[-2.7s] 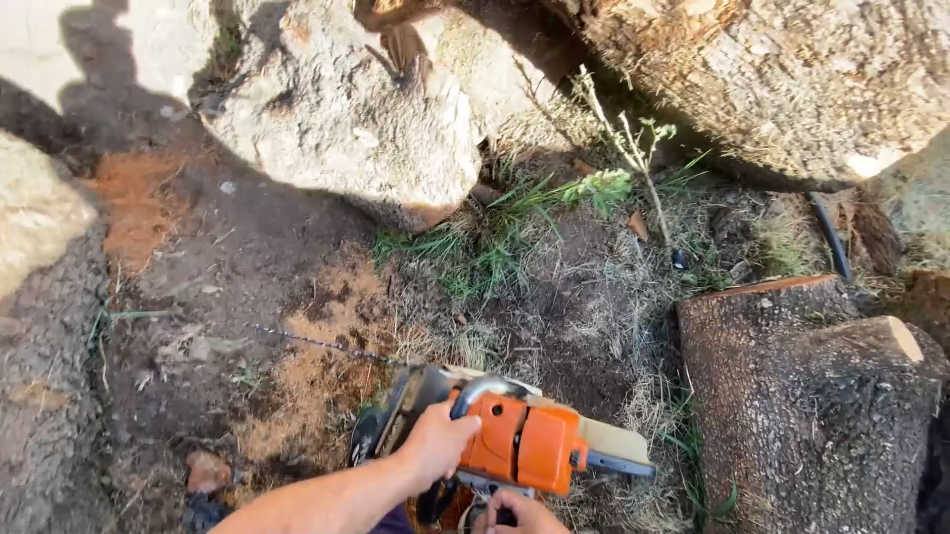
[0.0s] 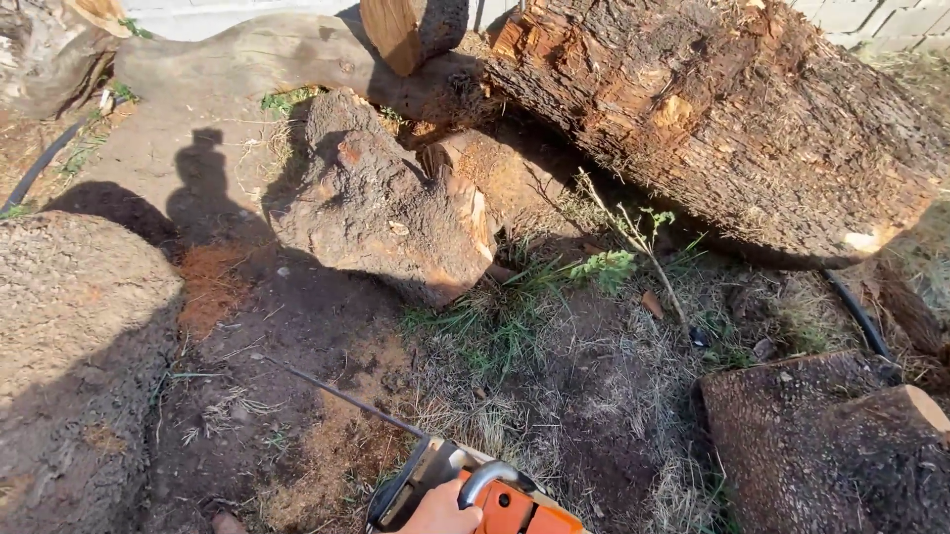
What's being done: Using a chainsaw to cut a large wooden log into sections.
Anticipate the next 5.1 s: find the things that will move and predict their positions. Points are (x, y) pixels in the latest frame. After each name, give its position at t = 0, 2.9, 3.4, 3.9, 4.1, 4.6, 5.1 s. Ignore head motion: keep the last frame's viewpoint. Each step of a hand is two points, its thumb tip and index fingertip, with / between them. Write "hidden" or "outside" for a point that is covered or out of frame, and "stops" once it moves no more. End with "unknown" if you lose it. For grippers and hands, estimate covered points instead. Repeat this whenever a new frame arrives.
orange chainsaw: (490, 501) (218, 223) (141, 145) (187, 154) (168, 126) (116, 81) (74, 26)
left hand: (474, 508)/(472, 510) (210, 216)/(220, 218) (128, 133)/(152, 146) (120, 77)/(138, 93) (116, 60)/(133, 76) (83, 44)/(96, 62) outside/(74, 13)

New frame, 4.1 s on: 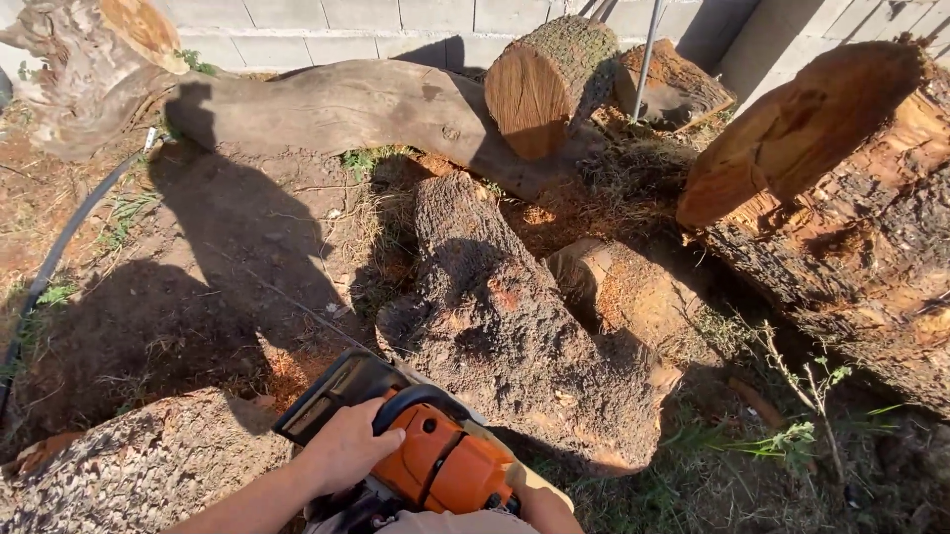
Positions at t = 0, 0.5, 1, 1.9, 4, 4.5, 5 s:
orange chainsaw: (416, 439) (327, 352) (277, 283) (252, 242) (247, 206) (346, 275) (283, 259)
left hand: (408, 429)/(398, 407) (304, 326)/(296, 317) (261, 253)/(278, 263) (237, 218)/(240, 233) unknown
right hand: (518, 518)/(511, 461) (417, 408)/(412, 386) (362, 357)/(368, 328) (354, 294)/(346, 295) (314, 269)/(317, 272) (362, 320)/(377, 309) (339, 327)/(345, 334)

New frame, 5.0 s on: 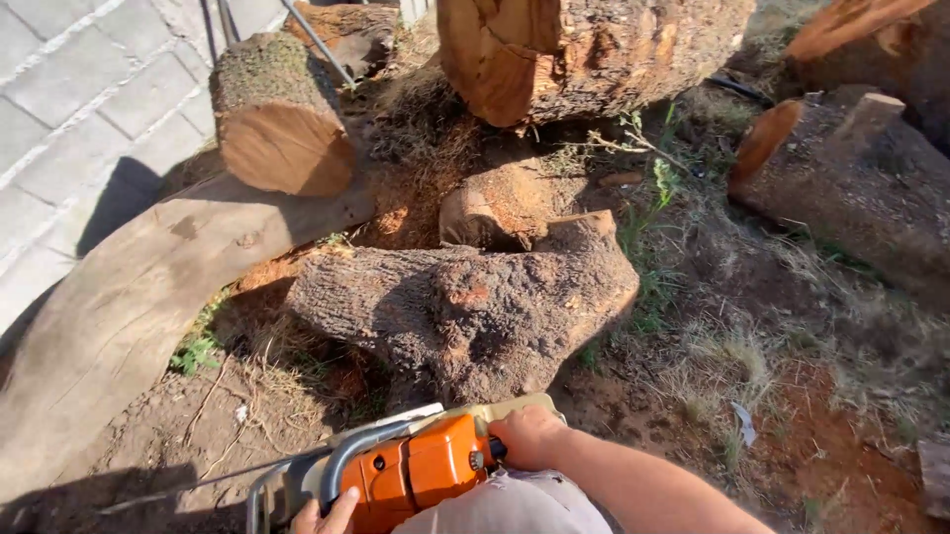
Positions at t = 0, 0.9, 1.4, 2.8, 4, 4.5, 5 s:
orange chainsaw: (380, 482) (486, 444) (551, 431) (673, 402) (715, 408) (700, 412) (683, 415)
left hand: (350, 484)/(321, 527) (470, 445)/(473, 460) (542, 434)/(537, 447) (690, 398)/(695, 414) (722, 415)/(731, 428) (709, 421)/(718, 434) (690, 423)/(698, 441)
right hand: (503, 452)/(510, 450) (576, 383)/(571, 388) (619, 371)/(613, 376) (733, 353)/(700, 360) unknown

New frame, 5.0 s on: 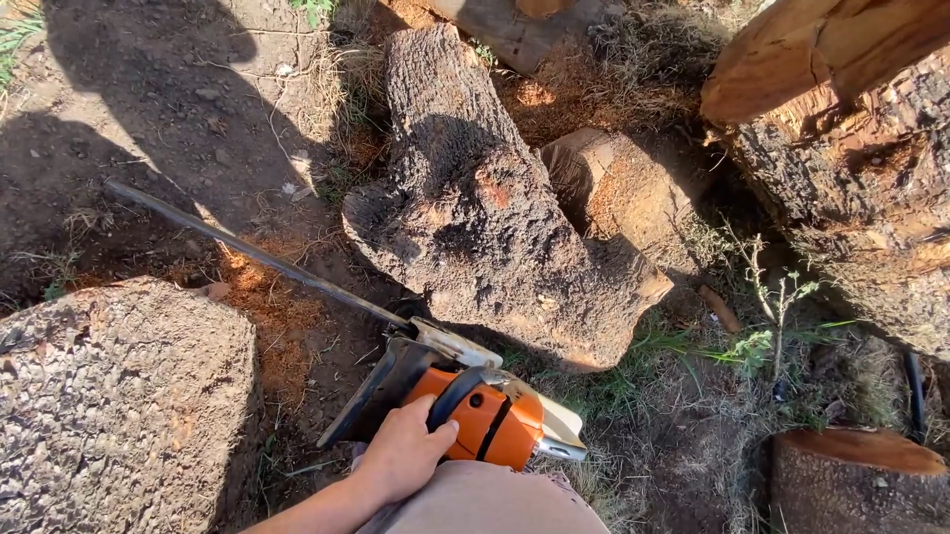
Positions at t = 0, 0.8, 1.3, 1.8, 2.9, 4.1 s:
orange chainsaw: (460, 409) (398, 310) (354, 225) (235, 84) outside outside
left hand: (455, 421)/(438, 437) (385, 299)/(378, 312) (330, 181)/(324, 197) (198, 46)/(215, 72) outside outside

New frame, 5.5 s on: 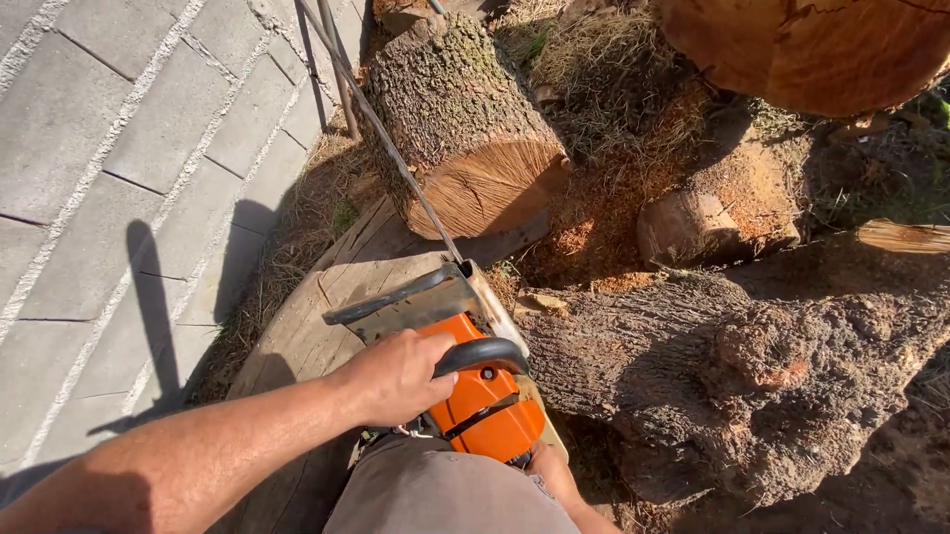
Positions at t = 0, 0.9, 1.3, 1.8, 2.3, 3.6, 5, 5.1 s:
orange chainsaw: (463, 371) (444, 265) (443, 256) (444, 248) (445, 243) (455, 231) (447, 210) (446, 208)
left hand: (449, 377)/(443, 383) (430, 235)/(424, 236) (431, 223)/(423, 224) (432, 216)/(430, 216) (434, 210)/(429, 211) (454, 200)/(448, 199) (455, 159)/(456, 157) (457, 158)/(458, 155)
right hand: (534, 469)/(535, 460) (461, 351)/(464, 355) (461, 342)/(461, 342) (467, 335)/(472, 338) (469, 331)/(474, 331) (472, 320)/(472, 318) (467, 301)/(472, 300) (467, 299)/(472, 301)

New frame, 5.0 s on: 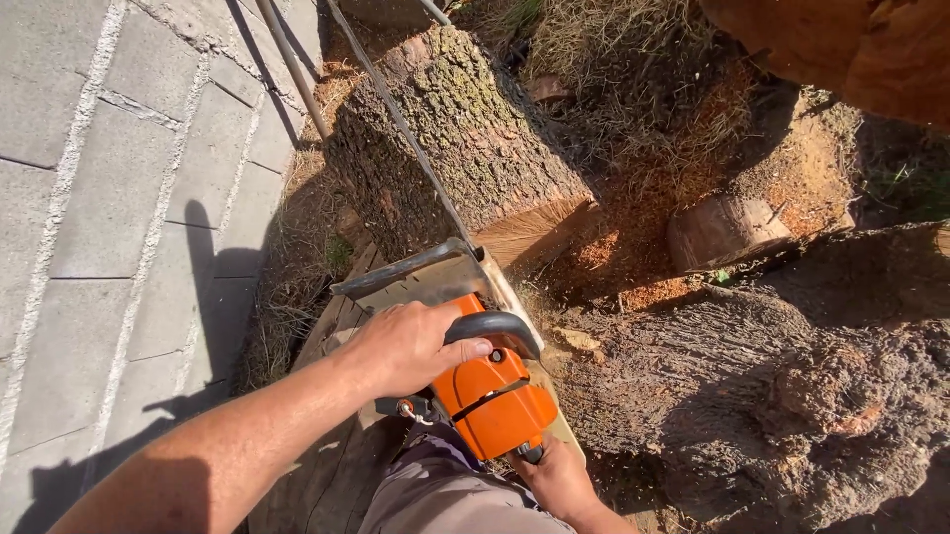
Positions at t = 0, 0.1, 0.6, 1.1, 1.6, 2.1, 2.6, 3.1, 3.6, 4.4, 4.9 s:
orange chainsaw: (472, 360) (470, 360) (472, 352) (469, 350) (461, 350) (452, 349) (450, 346) (450, 343) (446, 341) (440, 336) (435, 336)
left hand: (485, 349)/(480, 319) (487, 347)/(483, 315) (483, 344)/(483, 315) (477, 337)/(470, 321) (465, 333)/(465, 301) (460, 328)/(444, 318) (453, 325)/(440, 313) (447, 324)/(432, 312) (441, 320)/(434, 301) (435, 312)/(433, 293) (435, 309)/(428, 296)
right hand: (507, 452)/(511, 439) (508, 452)/(512, 444) (507, 452)/(509, 441) (504, 458)/(505, 449) (499, 456)/(499, 443) (492, 461)/(493, 455) (494, 463)/(505, 467) (498, 464)/(513, 472) (497, 463)/(511, 468) (492, 464)/(504, 465) (482, 467)/(491, 461)

